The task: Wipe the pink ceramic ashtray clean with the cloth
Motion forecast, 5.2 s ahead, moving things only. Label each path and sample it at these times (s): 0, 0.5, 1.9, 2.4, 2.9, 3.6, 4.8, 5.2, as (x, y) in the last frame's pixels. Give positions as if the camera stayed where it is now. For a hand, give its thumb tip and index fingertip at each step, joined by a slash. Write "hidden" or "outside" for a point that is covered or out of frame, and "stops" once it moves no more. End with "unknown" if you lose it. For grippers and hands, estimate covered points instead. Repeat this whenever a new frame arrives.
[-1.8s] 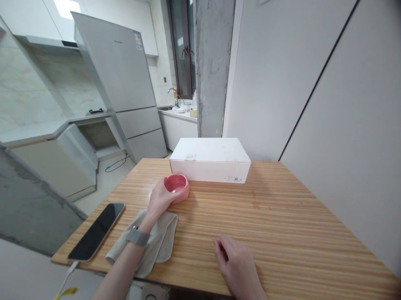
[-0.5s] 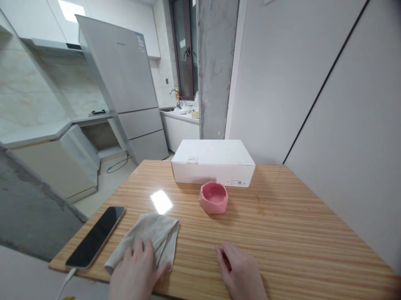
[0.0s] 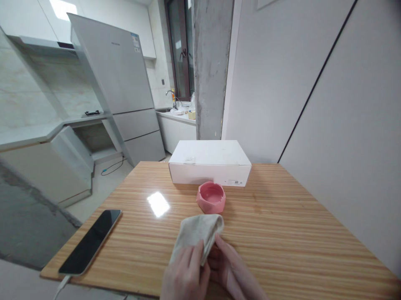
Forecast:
pink ceramic ashtray: (211, 197) (213, 197) (211, 226) (206, 220) (208, 218) (208, 211) (206, 218) (210, 205)
light grey cloth: (197, 238) (236, 248) (218, 208) (213, 204) (213, 198) (214, 198) (211, 205) (217, 195)
left hand: (199, 260)/(205, 244) (220, 212)/(210, 184) (205, 194)/(215, 205) (206, 194)/(213, 203) (209, 196)/(209, 193) (212, 200)/(207, 204) (209, 196)/(213, 203) (213, 200)/(210, 200)
right hand: (216, 235)/(202, 240) (246, 231)/(237, 231) (223, 235)/(209, 214) (213, 231)/(202, 214) (212, 222)/(204, 207) (215, 220)/(206, 206) (216, 230)/(203, 212) (218, 220)/(208, 204)

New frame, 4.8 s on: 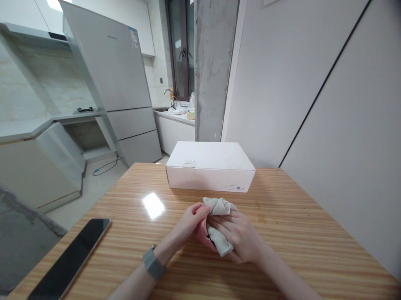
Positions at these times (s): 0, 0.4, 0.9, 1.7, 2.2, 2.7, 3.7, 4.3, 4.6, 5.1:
pink ceramic ashtray: (207, 231) (211, 215) (207, 227) (209, 225) (208, 230) (211, 222) (207, 228) (208, 227) (208, 212) (209, 224)
light grey cloth: (219, 225) (225, 213) (219, 222) (221, 218) (220, 221) (225, 214) (219, 219) (221, 216) (224, 212) (223, 213)
left hand: (211, 205)/(214, 212) (215, 211)/(211, 209) (213, 208)/(214, 209) (211, 206)/(217, 214) (213, 210)/(215, 211) (206, 203)/(218, 205) (211, 206)/(209, 218) (211, 205)/(206, 214) (214, 213)/(209, 210) (214, 209)/(216, 206)
right hand: (219, 245)/(204, 224) (220, 234)/(209, 214) (218, 242)/(204, 223) (218, 235)/(211, 228) (216, 241)/(208, 233) (222, 234)/(211, 225) (214, 239)/(208, 234) (215, 236)/(208, 231) (216, 231)/(208, 223) (217, 230)/(209, 224)

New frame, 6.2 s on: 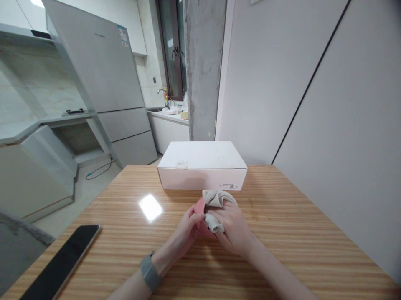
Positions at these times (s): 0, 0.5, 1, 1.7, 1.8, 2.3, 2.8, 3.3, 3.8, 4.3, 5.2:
pink ceramic ashtray: (202, 217) (204, 220) (203, 224) (204, 222) (204, 220) (204, 224) (203, 221) (203, 225) (203, 227) (205, 217) (199, 224)
left hand: (205, 212)/(210, 203) (209, 215)/(210, 208) (206, 208)/(210, 207) (209, 211)/(214, 207) (211, 213)/(214, 204) (205, 207)/(211, 202) (205, 213)/(211, 204) (208, 211)/(211, 207) (202, 204)/(208, 210) (202, 205)/(209, 202) (199, 203)/(197, 213)
right hand: (210, 225)/(206, 226) (211, 224)/(208, 226) (209, 234)/(205, 231) (213, 231)/(208, 231) (213, 228)/(207, 226) (213, 229)/(209, 232) (213, 231)/(209, 232) (212, 231)/(210, 233) (212, 231)/(208, 233) (214, 225)/(208, 225) (207, 235)/(197, 229)

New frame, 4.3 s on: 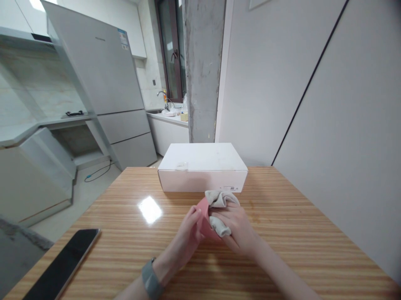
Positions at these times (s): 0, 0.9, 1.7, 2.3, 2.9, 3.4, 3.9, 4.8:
pink ceramic ashtray: (206, 220) (200, 227) (202, 230) (205, 231) (201, 226) (204, 218) (205, 215) (207, 223)
light grey cloth: (221, 210) (214, 218) (214, 217) (216, 214) (214, 217) (220, 211) (220, 208) (227, 202)
left hand: (202, 208)/(210, 205) (200, 206)/(197, 216) (205, 210)/(208, 212) (205, 207)/(210, 212) (202, 207)/(216, 207) (203, 207)/(215, 201) (207, 210)/(211, 204) (195, 200)/(206, 203)
right hand: (215, 229)/(209, 229) (208, 239)/(198, 233) (209, 235)/(206, 237) (214, 232)/(213, 238) (209, 238)/(200, 232) (211, 232)/(202, 221) (212, 225)/(208, 227) (221, 197)/(213, 200)

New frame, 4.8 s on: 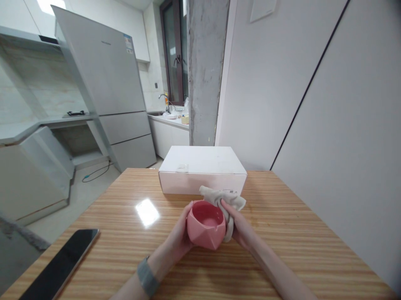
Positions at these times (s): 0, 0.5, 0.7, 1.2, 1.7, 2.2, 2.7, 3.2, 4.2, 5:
pink ceramic ashtray: (206, 225) (205, 219) (204, 214) (206, 218) (205, 218) (207, 217) (207, 217) (205, 220) stops
left hand: (194, 202)/(205, 205) (194, 199)/(202, 197) (193, 199)/(201, 195) (194, 200)/(205, 207) (194, 201)/(207, 205) (197, 207)/(203, 212) (193, 201)/(204, 208) (193, 200)/(207, 207) (195, 203)/(207, 210) (195, 205)/(206, 205)
right hand: (220, 200)/(213, 203) (222, 199)/(215, 197) stops

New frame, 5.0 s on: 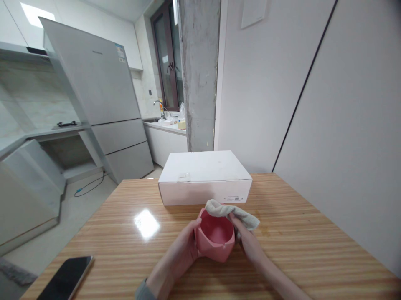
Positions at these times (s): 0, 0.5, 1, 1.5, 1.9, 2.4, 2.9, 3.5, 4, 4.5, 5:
pink ceramic ashtray: (216, 236) (216, 239) (215, 239) (213, 242) (213, 234) (212, 245) (214, 235) (216, 238) (212, 231) (212, 238) (215, 236)
left hand: (202, 218)/(213, 217) (202, 216)/(214, 217) (200, 215)/(213, 215) (199, 216)/(213, 218) (197, 217)/(210, 218) (198, 219)/(213, 221) (201, 226)/(210, 221) (201, 222)/(213, 225) (199, 221)/(211, 223) (197, 215)/(213, 220) (199, 218)/(214, 219)
right hand: (230, 212)/(223, 206) (230, 214)/(222, 209) (230, 214)/(222, 210) (229, 215)/(219, 211) (231, 216)/(223, 211) (227, 222)/(219, 216) (232, 215)/(225, 209) (232, 216)/(225, 212) (232, 216)/(225, 211) (232, 219)/(224, 217) unknown

